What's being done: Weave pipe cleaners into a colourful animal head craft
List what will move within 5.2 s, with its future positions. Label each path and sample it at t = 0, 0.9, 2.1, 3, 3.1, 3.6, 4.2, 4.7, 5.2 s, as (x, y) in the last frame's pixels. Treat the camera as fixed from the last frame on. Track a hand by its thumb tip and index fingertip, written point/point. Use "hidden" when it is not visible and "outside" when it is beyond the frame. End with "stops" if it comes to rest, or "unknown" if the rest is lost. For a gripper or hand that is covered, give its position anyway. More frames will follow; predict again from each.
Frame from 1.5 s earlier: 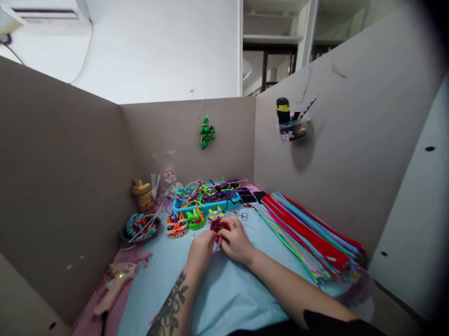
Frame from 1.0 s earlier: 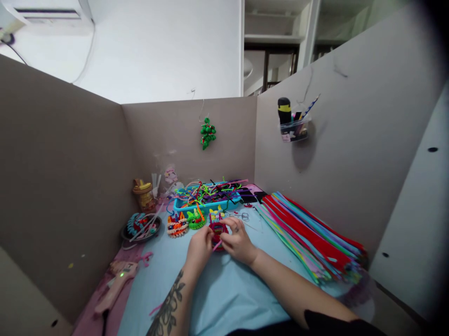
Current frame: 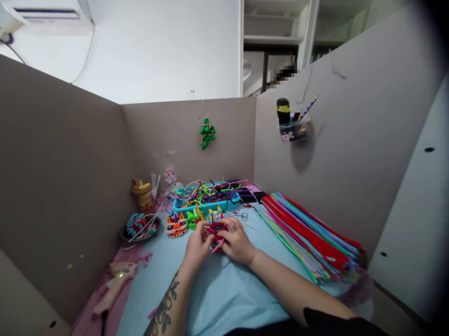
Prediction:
pink pipe cleaner: (216, 247) (177, 272) (172, 262) (175, 259) stops
left hand: (213, 235)/(210, 227) (215, 238)/(216, 241) (208, 234)/(208, 240) (214, 238)/(214, 243) stops
right hand: (221, 240)/(217, 236) (222, 233)/(220, 235) (220, 237)/(218, 239) (223, 229)/(223, 232) (223, 229)/(222, 230) (222, 232)/(221, 234) (225, 232)/(222, 232) (221, 236)/(217, 236) (224, 229)/(223, 229)

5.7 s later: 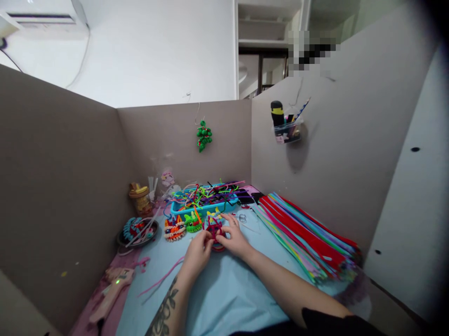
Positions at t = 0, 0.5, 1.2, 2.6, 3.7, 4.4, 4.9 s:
pink pipe cleaner: (175, 264) (176, 262) (201, 218) (207, 212) (206, 215) (239, 208) (245, 211)
left hand: (212, 240)/(213, 241) (209, 240)/(210, 241) (208, 232)/(208, 232) (215, 240)/(218, 238) (216, 241)/(220, 241) (216, 236)/(218, 235) (213, 235)/(212, 240)
right hand: (218, 237)/(218, 238) (217, 240)/(220, 243) (216, 236)/(217, 238) (219, 237)/(217, 240) (222, 233)/(215, 233) (221, 227)/(221, 228) (221, 230)/(222, 234)

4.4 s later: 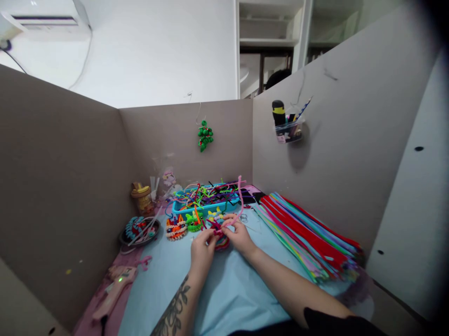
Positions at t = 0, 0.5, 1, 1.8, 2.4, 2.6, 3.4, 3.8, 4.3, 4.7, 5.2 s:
pink pipe cleaner: (240, 207) (246, 211) (236, 277) (244, 276) (246, 279) (247, 280) (247, 284) (217, 286) (188, 294) (194, 296) (209, 287)
left hand: (217, 236)/(219, 234) (214, 235)/(214, 239) (212, 235)/(210, 229) (213, 235)/(213, 231) (220, 237)/(219, 245) (220, 240)/(219, 246) (225, 244)/(216, 235) (211, 235)/(212, 235) (208, 236)/(210, 239) (212, 238)/(217, 235) (214, 235)/(216, 234)
right hand: (223, 227)/(222, 228) (222, 230)/(223, 233) (223, 234)/(218, 235) (221, 233)/(220, 235) (218, 231)/(222, 234) (218, 234)/(221, 235) (218, 231)/(220, 235) (220, 231)/(222, 235) (221, 234)/(225, 238) (221, 235)/(224, 238) (219, 238)/(215, 237)

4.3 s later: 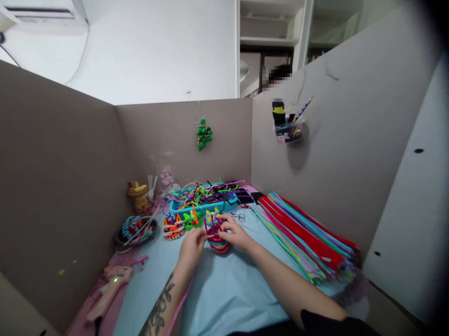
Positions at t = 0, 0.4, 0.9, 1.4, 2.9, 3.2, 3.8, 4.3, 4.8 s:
multicoloured woven pipe cleaner craft: (217, 236) (217, 236) (214, 234) (213, 232) (216, 236) (216, 236) (215, 236) (197, 220) (198, 225)
pink pipe cleaner: (184, 295) (191, 297) (206, 288) (202, 289) (201, 291) (195, 296) (194, 299) (196, 280) (185, 284)
left hand: (206, 235)/(207, 239) (210, 238)/(215, 235) (211, 235)/(213, 234) (210, 234)/(210, 238) (211, 238)/(215, 238) (211, 238)/(215, 240) (210, 236)/(213, 237) (189, 224)/(186, 220) (196, 231)/(193, 227)
right hand: (219, 234)/(223, 238) (219, 235)/(221, 238) (217, 238)/(212, 237) (214, 240)/(211, 242) (219, 233)/(220, 236) (220, 232)/(220, 235) (218, 233)/(219, 236) (220, 230)/(216, 218) (215, 237)/(211, 225)

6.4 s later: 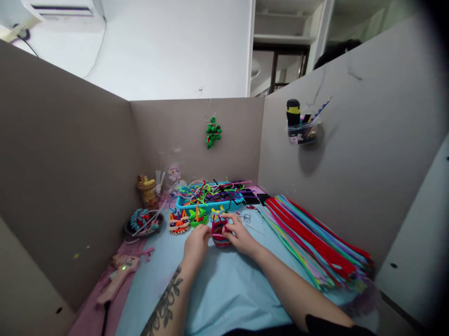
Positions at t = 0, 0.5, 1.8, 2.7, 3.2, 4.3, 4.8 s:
pink pipe cleaner: (211, 235) (172, 264) (174, 266) (176, 258) (176, 263) (175, 269) (182, 265)

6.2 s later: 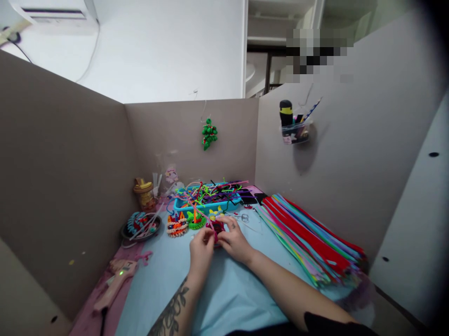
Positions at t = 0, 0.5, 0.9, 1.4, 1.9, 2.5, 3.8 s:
pink pipe cleaner: (203, 215) (209, 215) (215, 213) (229, 216) (217, 239) (223, 254) (215, 235)
left hand: (214, 234)/(215, 234) (217, 238)/(220, 237) (218, 239)/(223, 239) (215, 233)/(215, 238) (211, 233)/(212, 235) (221, 236)/(214, 233) (212, 236)/(214, 238)
right hand: (219, 239)/(216, 241) (222, 236)/(217, 239) (220, 231)/(216, 232) (221, 227)/(222, 232) (218, 241)/(216, 244) (220, 235)/(219, 237) (227, 233)/(225, 236)

